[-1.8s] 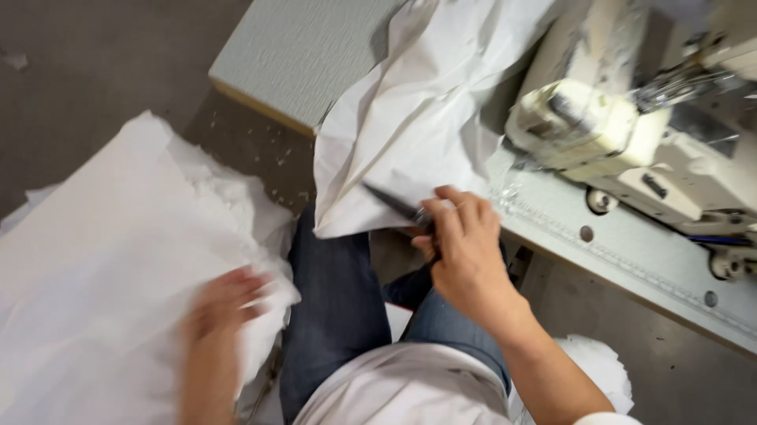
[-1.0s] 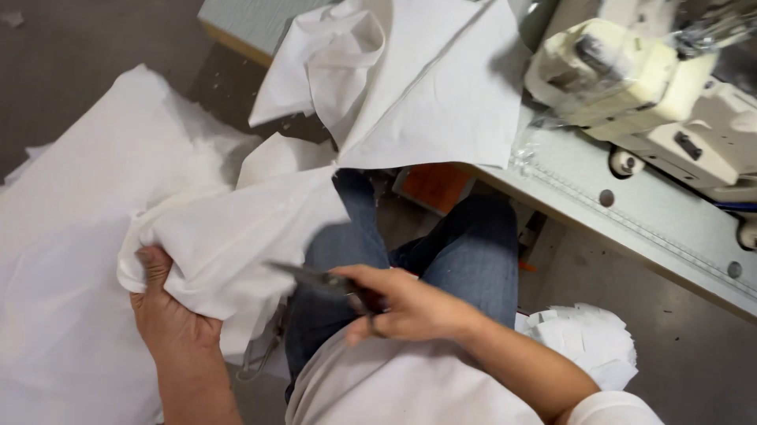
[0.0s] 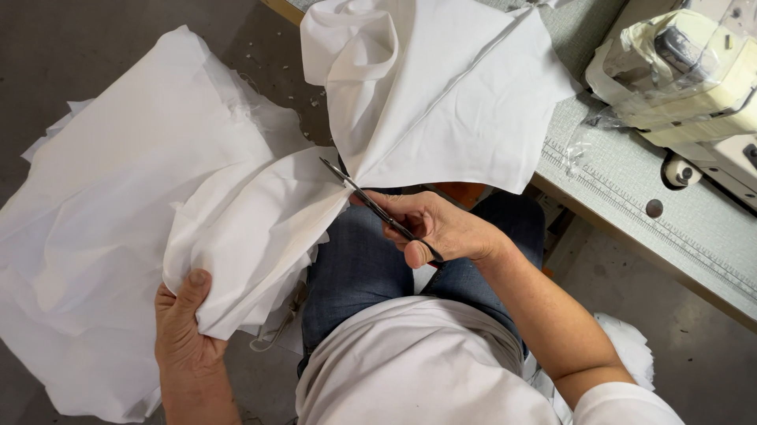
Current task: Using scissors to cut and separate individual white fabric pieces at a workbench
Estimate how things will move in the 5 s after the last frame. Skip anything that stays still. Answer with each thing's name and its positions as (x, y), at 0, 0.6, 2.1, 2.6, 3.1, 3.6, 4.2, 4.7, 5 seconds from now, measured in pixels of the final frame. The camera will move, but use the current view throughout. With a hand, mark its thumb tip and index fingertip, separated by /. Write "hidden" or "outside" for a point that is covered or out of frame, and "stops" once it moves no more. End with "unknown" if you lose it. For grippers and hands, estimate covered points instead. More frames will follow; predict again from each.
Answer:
black metal scissors: (376, 209) (372, 215) (114, 316) (146, 333) (469, 151) (519, 128) (420, 248) (371, 205) (365, 212)
white fabric piece: (254, 236) (247, 241) (96, 202) (120, 214) (147, 175) stops
white fabric piece: (432, 94) (431, 97) (436, 93) (436, 93) (436, 93) (452, 97) (263, 208) (242, 246) (224, 258)
white fabric piece: hidden hidden outside outside outside outside (483, 17) (446, 54) (441, 58)
left hand: (201, 270)/(194, 252) (196, 278)/(187, 257) outside (12, 259)/(11, 258) (290, 223)/(293, 201) (416, 132)/(424, 120) (203, 222)/(191, 214) (166, 280)/(154, 274) (156, 293)/(140, 280)
right hand: (416, 255)/(351, 200) (394, 266)/(350, 210) (212, 303)/(129, 272) (215, 321)/(151, 302) (486, 179)/(475, 132) (502, 162)/(519, 159) (426, 301)/(402, 225) (407, 253)/(350, 183) (372, 265)/(344, 197)

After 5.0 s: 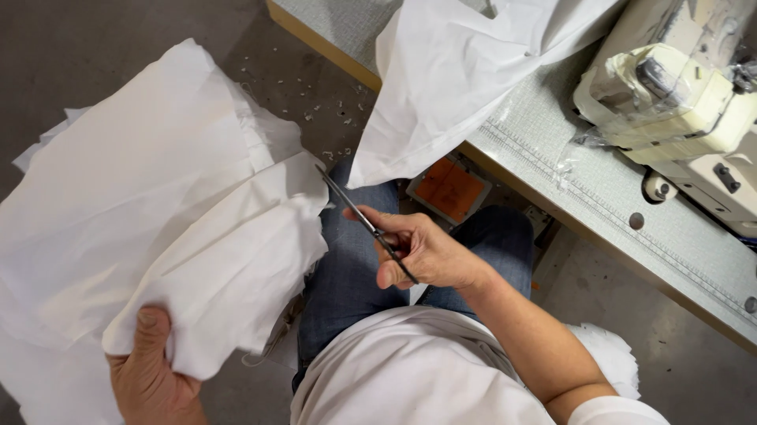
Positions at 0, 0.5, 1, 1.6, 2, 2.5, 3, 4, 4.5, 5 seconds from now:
black metal scissors: (369, 227) (364, 261) (328, 256) (225, 308) (362, 237) outside outside (574, 118) (602, 203) (510, 210)
white fabric piece: (225, 272) (289, 250) (77, 143) (158, 229) (165, 217) stops
white fabric piece: (438, 89) (438, 89) (438, 89) (438, 89) (438, 89) (437, 95) (436, 97) (449, 126) (415, 153) (407, 205)
white fabric piece: hidden outside outside outside outside outside outside outside (550, 25) (520, 40)
left hand: (153, 308)/(135, 295) (267, 246)/(242, 224) outside (63, 255)/outside (329, 248)/(324, 212) (386, 166)/(385, 159) (370, 177)/(367, 174) (438, 199)/(431, 180) (273, 157)/(273, 151) (328, 178)/(325, 170)
right hand: (377, 279)/(346, 212) (379, 294)/(367, 251) (344, 253)/(309, 225) (255, 326)/(237, 314) (354, 259)/(354, 249) (480, 65)/(493, 31) (509, 10)/outside (528, 166)/(561, 149) (537, 226)/(560, 193) (469, 239)/(477, 214)

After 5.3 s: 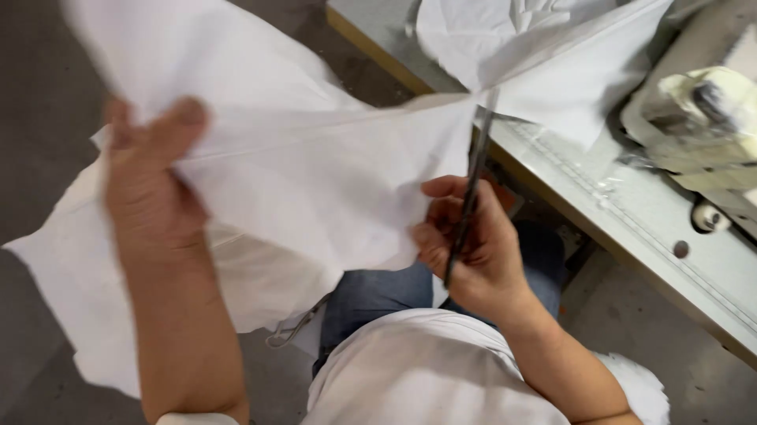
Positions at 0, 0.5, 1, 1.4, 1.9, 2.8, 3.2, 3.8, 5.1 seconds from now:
black metal scissors: (471, 187) (292, 241) (363, 240) (360, 230) (351, 226) (329, 219) (324, 215) (324, 216) (422, 248)
white fabric piece: (302, 153) (199, 199) (176, 207) (189, 199) (187, 195) (177, 210) (181, 203) (210, 188) (184, 171)
white fabric piece: (550, 59) (413, 102) (413, 107) (413, 107) (413, 107) (413, 107) (413, 107) (413, 107) (299, 194)
white fabric piece: hidden (564, 34) (574, 47) (574, 47) (574, 47) (574, 47) (574, 47) (574, 47) (519, 110)
left hand: (204, 119)/(150, 71) (129, 230)/(46, 224) (254, 200)/(267, 176) (319, 204)/(316, 175) (311, 192)/(306, 179) (303, 197)/(302, 204) (301, 198)/(305, 207) (305, 200)/(311, 209) (242, 220)/(237, 213)
right hand: (416, 231)/(426, 195) (294, 271)/(289, 251) (372, 272)/(347, 235) (360, 256)/(349, 223) (348, 268)/(336, 209) (329, 257)/(315, 204) (331, 257)/(317, 202) (333, 254)/(320, 202) (433, 297)/(406, 234)

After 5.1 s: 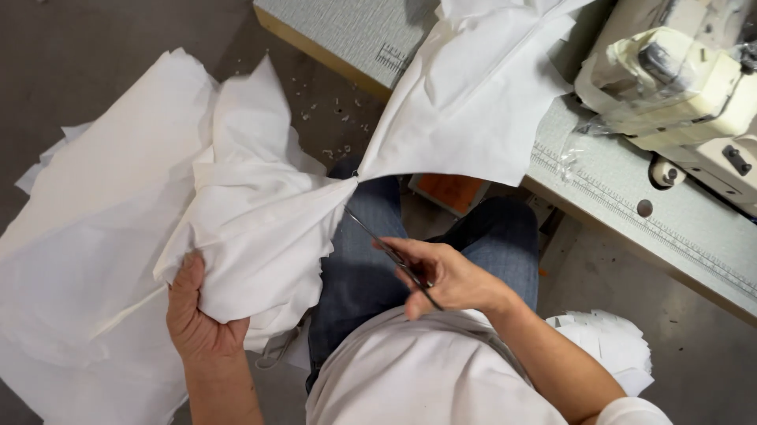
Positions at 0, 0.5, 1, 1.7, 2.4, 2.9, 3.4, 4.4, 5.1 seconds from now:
black metal scissors: (393, 256) (380, 215) (371, 211) (367, 235) (430, 139) (233, 283) (371, 210) (334, 274) (405, 216)
white fabric piece: (254, 218) (244, 224) (248, 228) (245, 233) (121, 120) (135, 222) (119, 228) stops
white fabric piece: (467, 106) (447, 101) (463, 102) (461, 86) (461, 86) (461, 86) (461, 86) (330, 187) (250, 246)
white fabric piece: hidden hidden hidden hidden outside outside outside (480, 39) (427, 72)
left hand: (195, 258)/(189, 250) (188, 270)/(181, 260) (186, 277)/(180, 268) (196, 292)/(207, 269) outside (54, 289)/(36, 327) (167, 277)/(158, 279) (264, 203)/(249, 191) (181, 289)/(155, 278)
right hand: (411, 307)/(375, 242) (400, 255)/(351, 195) (389, 253)/(347, 184) (364, 315)/(344, 226) (353, 200)/(376, 164) (266, 296)/(241, 282) (378, 226)/(377, 206) (368, 281)/(344, 252) (450, 247)/(373, 208)

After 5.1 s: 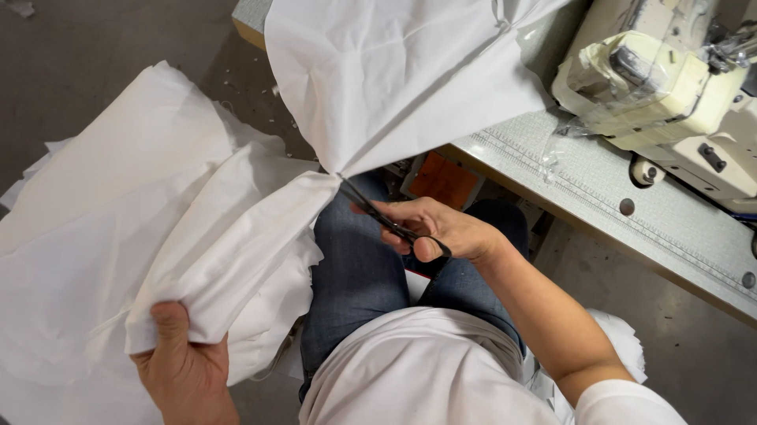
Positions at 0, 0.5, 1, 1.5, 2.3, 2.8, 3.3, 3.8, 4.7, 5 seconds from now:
black metal scissors: (383, 218) (346, 223) (336, 229) (325, 236) (325, 281) (265, 276) (204, 310) (223, 69) (405, 190) (479, 131)
white fabric piece: (231, 254) (241, 264) (246, 266) (244, 274) (264, 245) outside (138, 246) outside (146, 208) (146, 208)
white fabric piece: (396, 77) (379, 97) (370, 105) (362, 109) (378, 76) (378, 76) (378, 76) (378, 76) (378, 76) (376, 51)
white fabric piece: (535, 12) (525, 24) (517, 28) (513, 29) outside stops
left hand: (163, 301)/(137, 290) (221, 350)/(184, 323) (236, 352)/(212, 321) (238, 358)/(216, 325) (240, 288)/(239, 270) outside (26, 340)/(19, 350) outside (284, 231)/(282, 215) (368, 132)/(388, 130)
right hand: (425, 248)/(353, 212) (392, 258)/(319, 222) (383, 267)/(315, 230) (376, 274)/(303, 237) (336, 311)/(328, 279) (293, 298)/(256, 286) (252, 323)/(219, 313) (221, 154)/(178, 97) (403, 211)/(400, 178) (471, 160)/(489, 143)

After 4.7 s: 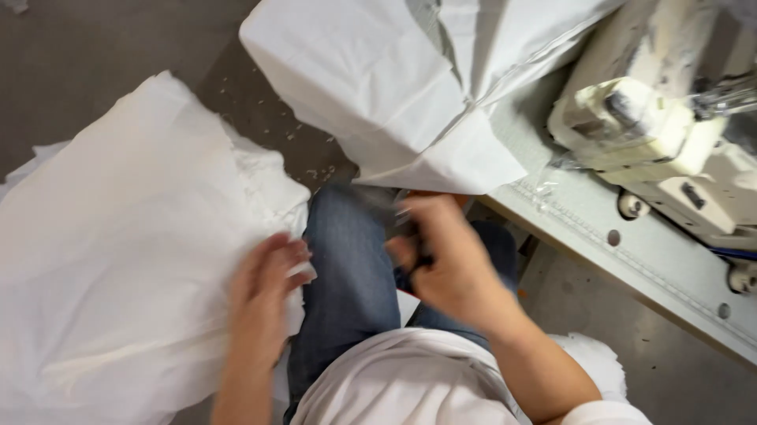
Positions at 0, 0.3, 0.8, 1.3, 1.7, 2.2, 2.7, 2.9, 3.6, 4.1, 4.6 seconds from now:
black metal scissors: (402, 222) (475, 165) (371, 276) (416, 242) (403, 234) (389, 239) (385, 249) (358, 287) (409, 278) (446, 252) (453, 216)
white fabric piece: (378, 94) (380, 88) (286, 200) (270, 220) (266, 228) (262, 242) (261, 267) (272, 252) (273, 262) (325, 274) (320, 264)
white fabric piece: (515, 41) (515, 41) (470, 120) (460, 125) (456, 124) (443, 126) (445, 137) stops
left hand: (277, 255)/(275, 237) (366, 159)/(385, 156) (219, 259)/(217, 235) (222, 289)/(219, 266) (225, 308)/(214, 286) (223, 335)/(218, 298) (242, 348)/(228, 302) (287, 312)/(280, 280) (276, 268)/(263, 254) (297, 263)/(272, 226) (262, 253)/(260, 257)
right hand: (399, 242)/(398, 210) (466, 192)/(484, 178) (374, 313)/(369, 272) (451, 279)/(390, 231) (434, 271)/(371, 221) (420, 280)/(363, 235) (391, 324)/(367, 258) (353, 363)/(354, 288) (373, 335)/(391, 285) (397, 359)/(418, 259) (413, 250)/(436, 226)

